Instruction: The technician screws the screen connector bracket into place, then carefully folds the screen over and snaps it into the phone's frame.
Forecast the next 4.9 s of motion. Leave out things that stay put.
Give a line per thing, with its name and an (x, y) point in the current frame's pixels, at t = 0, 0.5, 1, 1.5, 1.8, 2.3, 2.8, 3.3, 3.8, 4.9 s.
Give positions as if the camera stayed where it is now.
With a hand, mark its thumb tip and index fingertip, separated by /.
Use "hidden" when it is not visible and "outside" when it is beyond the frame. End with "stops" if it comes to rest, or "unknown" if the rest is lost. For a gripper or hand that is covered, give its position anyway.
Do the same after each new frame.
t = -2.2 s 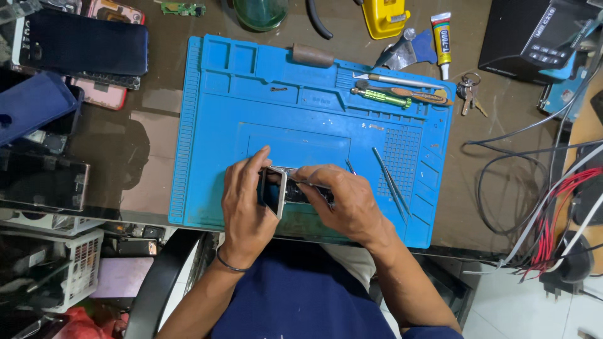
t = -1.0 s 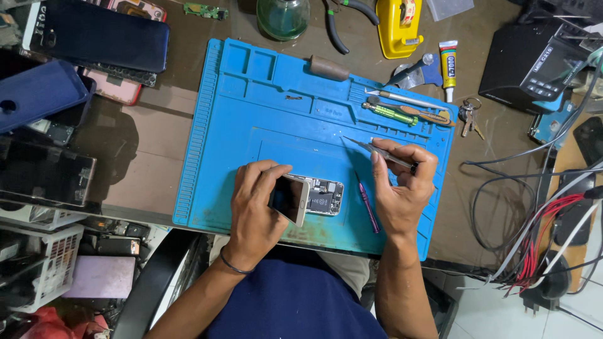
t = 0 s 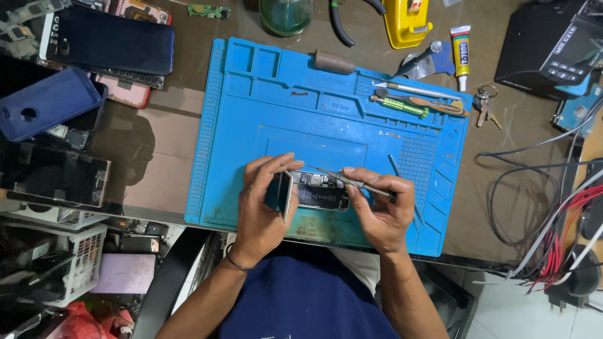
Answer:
silver precision screwdriver: (356, 184) (343, 188) stops
right hand: (350, 193)/(375, 192) (337, 193)/(355, 201) stops

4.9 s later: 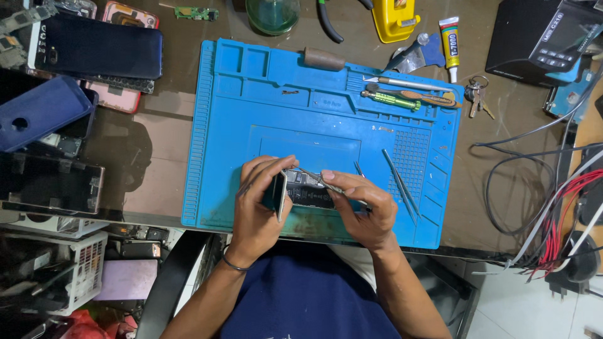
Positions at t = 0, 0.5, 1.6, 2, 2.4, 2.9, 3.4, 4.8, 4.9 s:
opened smartphone with hinged screen: (297, 192) (296, 192) (296, 191) (294, 192) (292, 192) (290, 193) (280, 194) (274, 194) (274, 194)
silver precision screwdriver: (334, 188) (334, 189) (336, 189) (327, 200) (321, 201) (314, 199) (286, 178) hidden hidden
left hand: (285, 197)/(296, 164) (286, 197)/(295, 163) (285, 198)/(289, 158) (286, 203)/(286, 167) (284, 208)/(286, 167) (280, 212)/(286, 167) (273, 219)/(284, 171) (287, 215)/(279, 173) (286, 215)/(278, 173)
right hand: (332, 193)/(347, 199) (330, 194)/(347, 200) (334, 195)/(349, 202) (318, 207)/(332, 205) (311, 206)/(320, 202) (305, 204)/(308, 199) (300, 187)/(308, 199) (312, 191)/(311, 197) (313, 190)/(310, 193)

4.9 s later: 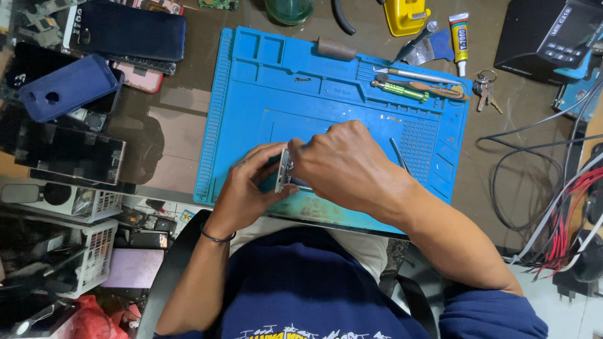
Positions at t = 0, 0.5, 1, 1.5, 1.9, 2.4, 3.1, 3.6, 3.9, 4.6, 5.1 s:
opened smartphone with hinged screen: (285, 171) (293, 172) (312, 172) stops
silver precision screwdriver: hidden hidden (385, 125) (347, 128) (348, 129) (347, 129) (348, 129) (348, 130) (334, 135) (327, 133) (338, 138)
left hand: (296, 193)/(290, 151) (297, 193)/(292, 151) (288, 194)/(297, 148) (290, 192)/(298, 145) (291, 190)/(300, 147) (305, 184)/(300, 147) (303, 184)/(299, 146) (302, 185)/(299, 147) (303, 186)/(299, 148) (302, 184)/(300, 147) (304, 187)/(290, 131)
right hand: (323, 167)/(320, 171) (310, 169)/(313, 162) (378, 134)/(397, 129) (345, 136)/(353, 132) (346, 137)/(355, 134) (346, 137)/(354, 134) (347, 139)/(355, 135) (348, 138)/(356, 135) (335, 144)/(343, 140) (326, 145)/(331, 142) (341, 150)/(351, 144)

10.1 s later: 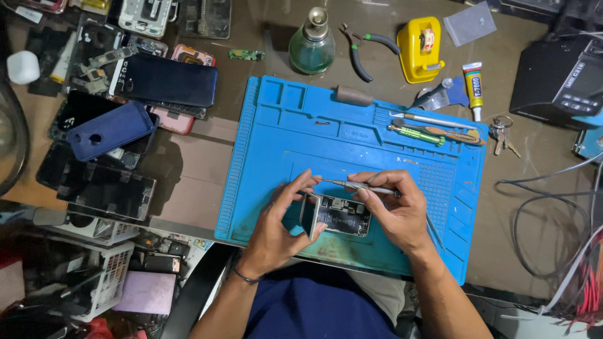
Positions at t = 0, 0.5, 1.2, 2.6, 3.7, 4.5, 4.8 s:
opened smartphone with hinged screen: (330, 216) (330, 215) (326, 214) (320, 214) (319, 215) (312, 215) (313, 215)
silver precision screwdriver: (360, 186) (360, 186) (370, 202) (350, 215) (349, 216) (318, 198) hidden
left hand: (328, 232)/(312, 176) (327, 231)/(312, 174) (324, 231)/(307, 176) (321, 230)/(306, 176) (322, 230)/(307, 177) (318, 229)/(312, 189) (319, 227)/(313, 189)
right hand: (364, 199)/(374, 190) (365, 198)/(375, 188) (378, 214)/(390, 205) (353, 226)/(364, 226) (351, 227)/(361, 225) (332, 208)/(337, 212) (335, 201)/(341, 212)

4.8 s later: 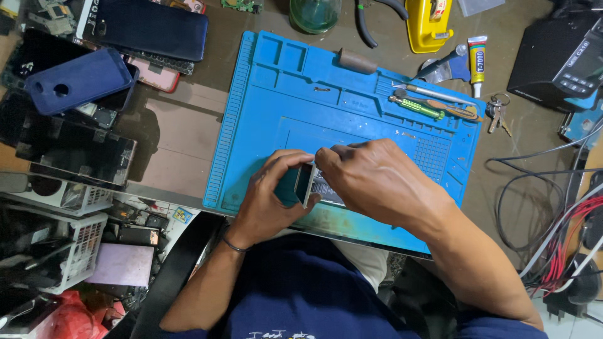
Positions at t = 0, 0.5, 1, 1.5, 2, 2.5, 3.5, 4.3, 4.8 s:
opened smartphone with hinged screen: (313, 185) (315, 187) (310, 188) (312, 187) (313, 187) (326, 188) stops
silver precision screwdriver: hidden hidden hidden hidden hidden (404, 139) (392, 141) (364, 191) (368, 191)
left hand: (317, 198)/(315, 158) (320, 197)/(314, 158) (319, 197)/(314, 161) (319, 196)/(313, 158) (317, 194)/(314, 158) (315, 199)/(315, 165) (318, 197)/(316, 162) (317, 193)/(324, 159) (320, 197)/(327, 149)
right hand: (337, 171)/(344, 182) (341, 167)/(334, 169) (347, 171)/(330, 169) (346, 167)/(341, 174) (344, 169)/(338, 172) (393, 153)/(406, 138) (393, 151)/(407, 143) (364, 204)/(380, 201) (367, 203)/(383, 198)

